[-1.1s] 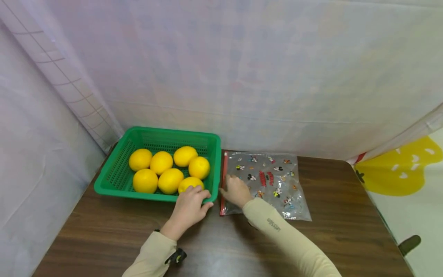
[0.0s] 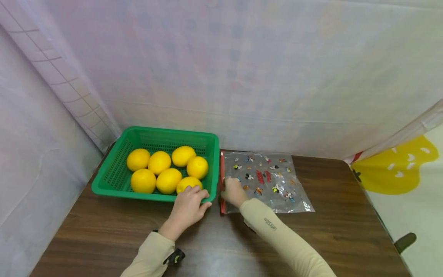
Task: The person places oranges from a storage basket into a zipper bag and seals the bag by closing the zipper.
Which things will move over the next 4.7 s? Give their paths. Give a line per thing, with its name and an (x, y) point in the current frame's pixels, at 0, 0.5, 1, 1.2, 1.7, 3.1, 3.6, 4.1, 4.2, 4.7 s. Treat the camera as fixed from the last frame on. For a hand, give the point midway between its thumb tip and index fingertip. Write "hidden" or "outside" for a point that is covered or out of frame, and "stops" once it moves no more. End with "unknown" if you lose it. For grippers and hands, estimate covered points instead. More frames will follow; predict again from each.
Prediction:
clear printed zipper bag with red seal: (262, 182) (264, 181) (264, 181) (264, 180) (260, 178) (260, 187) (262, 192) (263, 194) (262, 195) (260, 191)
left hand: (217, 200) (217, 200) (217, 200) (217, 200) (217, 200) (244, 180) (239, 182) (239, 185) (239, 185) (237, 179)
right hand: (231, 189) (236, 184) (243, 181) (246, 180) (255, 178) (267, 178) (282, 180) (284, 185) (280, 183) (273, 176)

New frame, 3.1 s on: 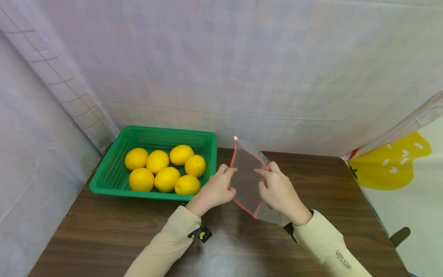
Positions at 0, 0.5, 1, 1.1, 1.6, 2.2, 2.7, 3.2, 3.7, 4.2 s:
left hand: (241, 177) (236, 180) (236, 182) (236, 183) (234, 176) (199, 176) (201, 181) (202, 183) (200, 180) (199, 178)
right hand: (263, 175) (278, 177) (280, 182) (276, 179) (269, 172) (261, 171) (261, 171) stops

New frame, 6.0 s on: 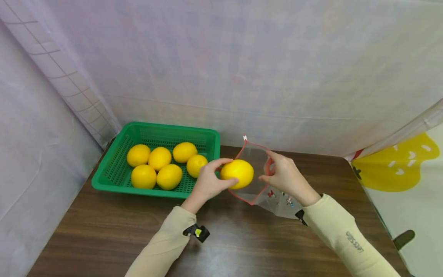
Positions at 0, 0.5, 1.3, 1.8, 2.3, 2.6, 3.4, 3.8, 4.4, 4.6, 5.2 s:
yellow orange: (237, 174) (235, 175) (281, 188) stops
left hand: (242, 169) (243, 170) (231, 166) (203, 162) (185, 164) (183, 165) (186, 167) (186, 172) stops

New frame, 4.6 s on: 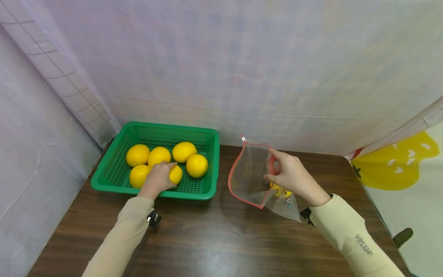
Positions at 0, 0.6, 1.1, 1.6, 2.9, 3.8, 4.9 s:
yellow orange: (171, 176) (171, 176) (172, 175) (173, 171) (217, 168) (237, 177) (261, 192)
left hand: (185, 173) (185, 174) (185, 172) (186, 168) (226, 162) (246, 172) (236, 167)

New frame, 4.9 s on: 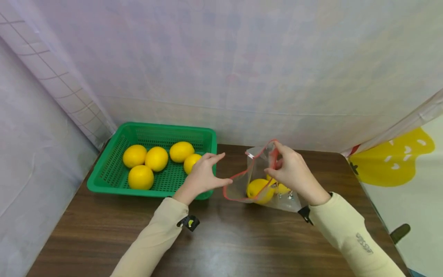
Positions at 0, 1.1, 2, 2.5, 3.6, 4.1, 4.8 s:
yellow orange: (141, 178) (141, 178) (142, 177) (142, 178) (142, 177) (144, 174) (151, 168)
left hand: (235, 166) (175, 163) (157, 165) (156, 168) (157, 171) (159, 169) (166, 161)

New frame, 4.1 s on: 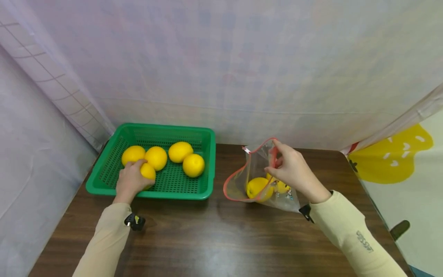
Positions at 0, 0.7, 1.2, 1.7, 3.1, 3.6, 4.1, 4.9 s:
yellow orange: (143, 175) (150, 168) (178, 162) (215, 166) (253, 178) (242, 184) stops
left hand: (158, 169) (164, 161) (192, 156) (228, 161) (261, 159) (250, 158) (225, 149) (209, 154)

